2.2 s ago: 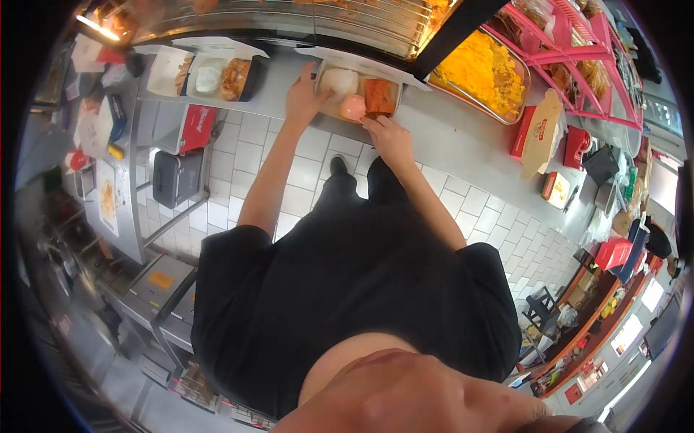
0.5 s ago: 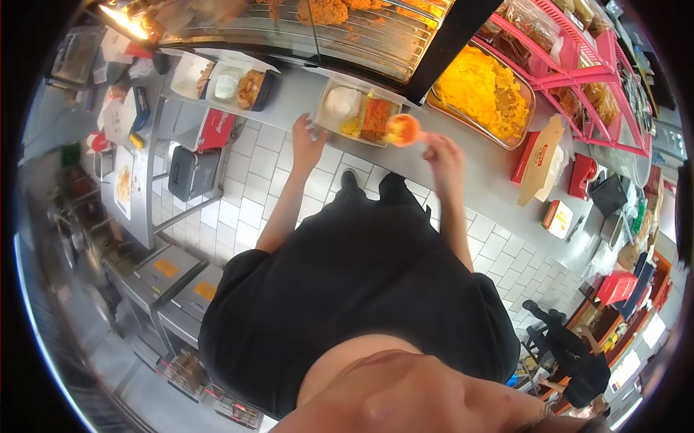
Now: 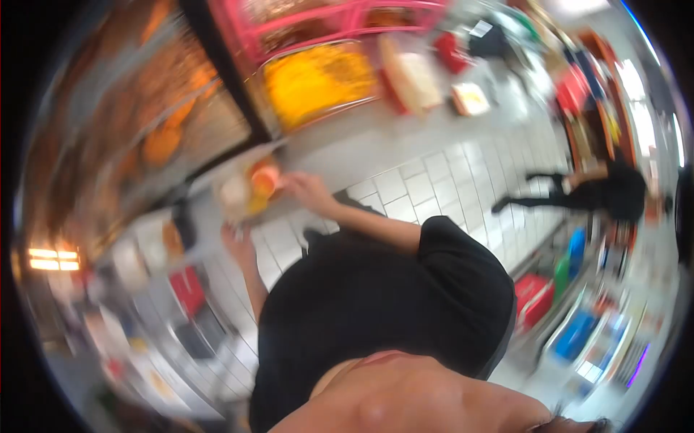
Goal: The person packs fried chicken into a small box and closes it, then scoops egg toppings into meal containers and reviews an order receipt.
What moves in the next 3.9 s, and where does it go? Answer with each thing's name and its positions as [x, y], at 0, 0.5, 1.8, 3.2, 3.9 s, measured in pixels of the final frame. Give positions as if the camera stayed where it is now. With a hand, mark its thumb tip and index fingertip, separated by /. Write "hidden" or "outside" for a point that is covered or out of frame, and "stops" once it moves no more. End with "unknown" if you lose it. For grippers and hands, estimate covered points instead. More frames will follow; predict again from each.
small orange plastic scoop: [267, 178] [340, 71] stops
orange Mang Katsu box: [248, 186] [248, 186] [248, 186] [263, 186] [267, 178]
left hand: [248, 224]/[229, 220] [323, 211]/[309, 198] [225, 232]/[217, 231] [231, 202]/[226, 195] [243, 208]/[248, 193]
right hand: [291, 183]/[286, 179] [459, 35]/[457, 25] [446, 31]/[432, 27] [277, 175]/[286, 161] [278, 201]/[264, 184]

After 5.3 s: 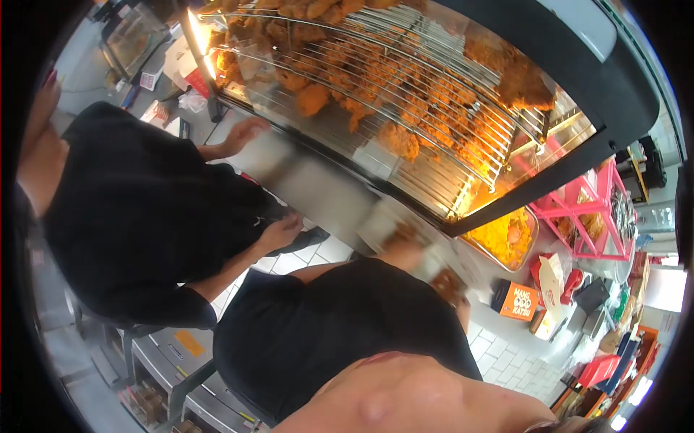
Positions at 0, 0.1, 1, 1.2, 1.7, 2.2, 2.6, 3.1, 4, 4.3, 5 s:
open meal box with rice and round chicken portion: [442, 281] [461, 295] [498, 298] stops
open meal box with rice and chicken strips: [393, 231] [417, 249] [458, 276] stops
white printed order receipt: hidden hidden [535, 257] [548, 287] [565, 257] [553, 246] [522, 233] [525, 248] [523, 257] [511, 258] [488, 275]
left hand: [417, 244]/[417, 233] [434, 269]/[438, 261] [503, 300]/[523, 282] [545, 300]/[568, 254] [579, 252]/[583, 247] [557, 229]/[560, 222] [527, 237]/[521, 218] [528, 238]/[528, 230] [523, 251]/[523, 239] [510, 253]/[510, 236] [486, 276]/[488, 253]
right hand: [446, 298]/[448, 290] [460, 307]/[464, 302] [492, 313]/[516, 298] [508, 311]/[511, 299] [549, 299]/[542, 292] [524, 250]/[523, 251] [520, 244]/[521, 247] [515, 225]/[517, 224] [582, 171]/[583, 169] [610, 166]/[606, 166] [605, 169]/[605, 168]

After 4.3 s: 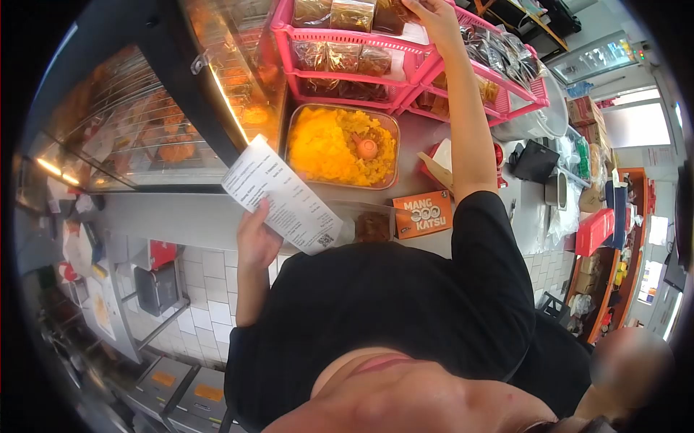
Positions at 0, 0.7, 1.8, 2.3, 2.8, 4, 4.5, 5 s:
small orange plastic scoop: [368, 148] [368, 148] [366, 150] [365, 146] [364, 142] [357, 148] [363, 130] [364, 155]
white printed order receipt: [282, 197] [256, 233] [220, 230] [233, 231] [238, 217] [245, 227] [243, 229] [240, 235]
left hand: [262, 197]/[274, 172] [239, 239]/[248, 209] [204, 235]/[210, 212] [217, 234]/[221, 214] [225, 222]/[225, 206] [232, 227]/[233, 213] [231, 229]/[231, 215] [228, 234]/[229, 223]
right hand: outside/[405, 3] [408, 8]/[411, 8] [371, 140]/[373, 136] [361, 140]/[361, 133] [362, 134]/[367, 130] [364, 138]/[364, 138] [361, 144]/[361, 143] [367, 141]/[368, 140]

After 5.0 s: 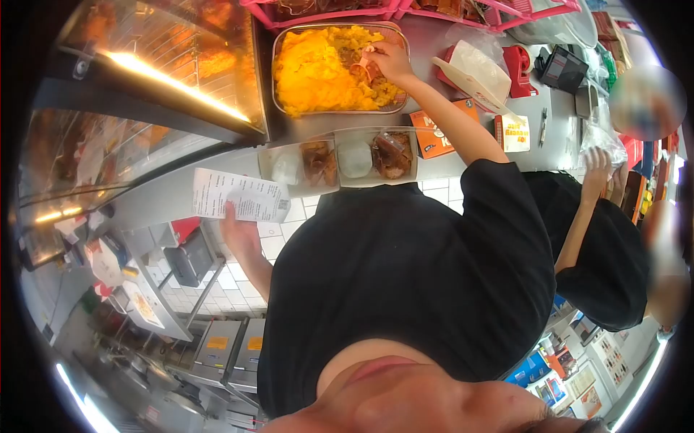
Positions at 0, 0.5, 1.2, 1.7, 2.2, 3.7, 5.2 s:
small orange plastic scoop: [365, 70] [364, 54] [391, 70] [403, 169] [382, 174] [372, 89] [372, 83]
white printed order receipt: [241, 197] [239, 187] [226, 203] [233, 201] [267, 216] [251, 204] [270, 182]
left hand: [226, 202]/[226, 187] [225, 194]/[224, 180] [225, 207]/[231, 196] [230, 210]/[240, 200] [259, 224]/[269, 206] [247, 209]/[253, 199] [259, 192]/[267, 181]
right hand: [365, 53]/[367, 53] [391, 42]/[388, 42] [427, 75]/[424, 69] [415, 187]/[419, 184] [390, 197]/[389, 193] [375, 94]/[375, 91] [387, 86]/[381, 83]

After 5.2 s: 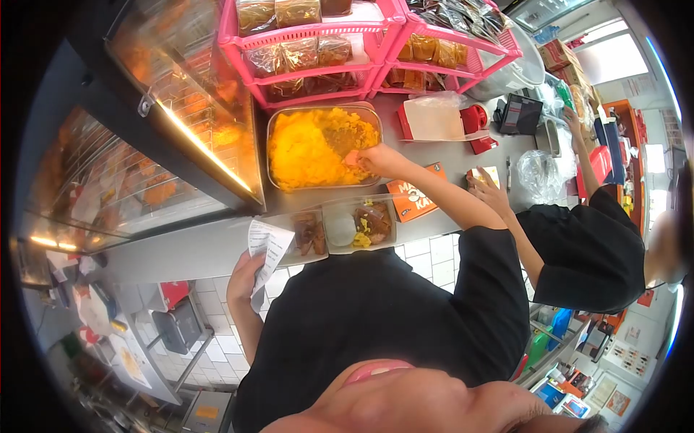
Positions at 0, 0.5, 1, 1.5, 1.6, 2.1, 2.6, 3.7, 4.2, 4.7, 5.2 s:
small orange plastic scoop: [352, 159] [361, 164] [351, 165] [363, 143] [362, 143] [299, 243] [291, 240] [357, 159] [358, 162] [365, 157] [376, 160]
white printed order receipt: [268, 247] [276, 236] [274, 238] [243, 257] [254, 245] [252, 242] [253, 242] [251, 252] stops
left hand: [259, 255]/[265, 246] [272, 237]/[280, 231] [265, 246]/[270, 233] [272, 258]/[239, 250] [286, 253]/[254, 243] [275, 244]/[250, 238] [277, 244]/[253, 234] [269, 246]/[252, 240] stops
right hand: [365, 161]/[360, 159] [380, 152]/[377, 152] [372, 156]/[366, 155] [396, 143]/[389, 141] [396, 144]/[389, 141] [329, 235]/[324, 232] [321, 249]/[313, 246] [359, 156]/[360, 156] [367, 151]/[362, 148] [383, 149]/[379, 148] [392, 157]/[389, 153]

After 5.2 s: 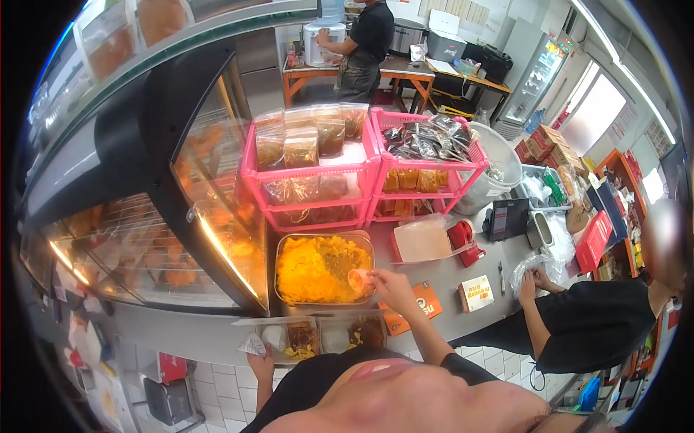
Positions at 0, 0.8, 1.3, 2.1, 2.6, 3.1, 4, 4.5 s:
small orange plastic scoop: [359, 280] [350, 300] [360, 308] [370, 335] [390, 315] [347, 259] stops
white printed order receipt: [253, 345] [252, 346] [234, 348] [239, 334] [241, 327] [279, 332] [328, 321] [372, 289]
left hand: [269, 346]/[255, 339] [271, 347]/[254, 340] [245, 350]/[239, 349] [247, 344]/[243, 330] [245, 339]/[242, 329] [281, 336]/[278, 316] [329, 319]/[323, 296] [378, 292]/[366, 271]
right hand: [374, 278]/[373, 274] [367, 305]/[363, 299] [380, 333]/[379, 321] [371, 365]/[367, 359] [384, 353]/[385, 347] [351, 342]/[359, 314] [508, 390]/[470, 333] [547, 297]/[543, 303]

